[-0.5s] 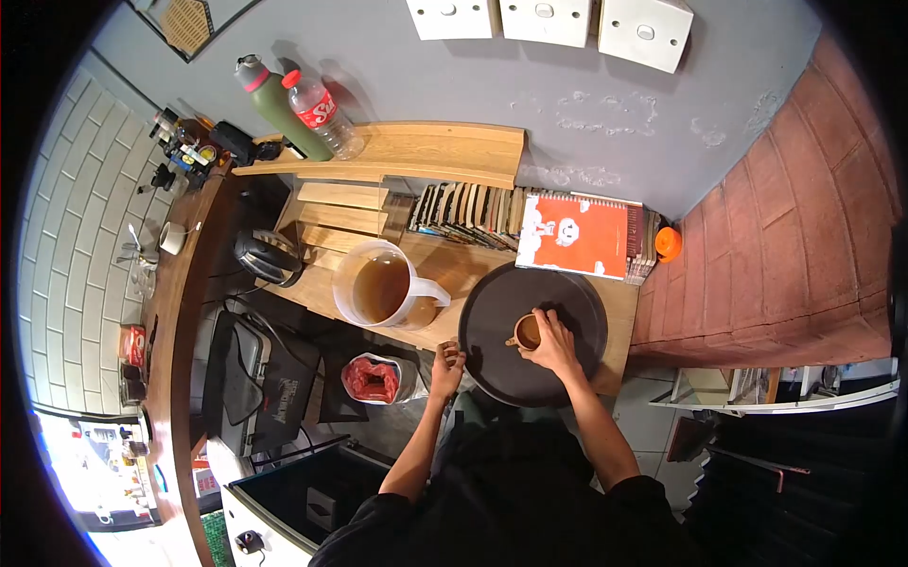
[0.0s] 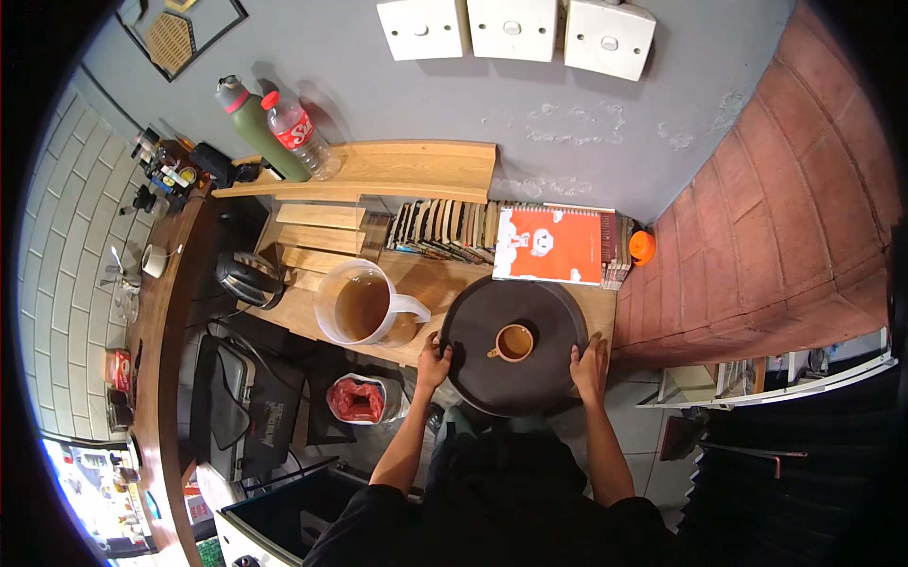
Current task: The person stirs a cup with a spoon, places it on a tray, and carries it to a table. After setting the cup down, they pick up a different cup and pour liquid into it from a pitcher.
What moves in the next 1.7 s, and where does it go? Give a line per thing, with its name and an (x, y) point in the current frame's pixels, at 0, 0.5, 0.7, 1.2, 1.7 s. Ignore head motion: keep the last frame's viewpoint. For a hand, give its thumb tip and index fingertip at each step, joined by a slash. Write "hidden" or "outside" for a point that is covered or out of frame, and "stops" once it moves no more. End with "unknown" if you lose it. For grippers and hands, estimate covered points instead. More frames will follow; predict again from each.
round dark serving tray: (514, 344) (514, 355) (515, 364) (539, 418) (623, 488)
small brown cup: (514, 343) (514, 354) (515, 365) (538, 417) (619, 485)
left hand: (449, 344)/(436, 329) (450, 342)/(439, 335) (450, 342)/(441, 336) (493, 356)/(496, 355) (628, 421)/(623, 423)
right hand: (575, 343)/(598, 328) (583, 351)/(592, 346) (587, 370)/(595, 365) (603, 459)/(604, 462) (640, 531)/(639, 528)

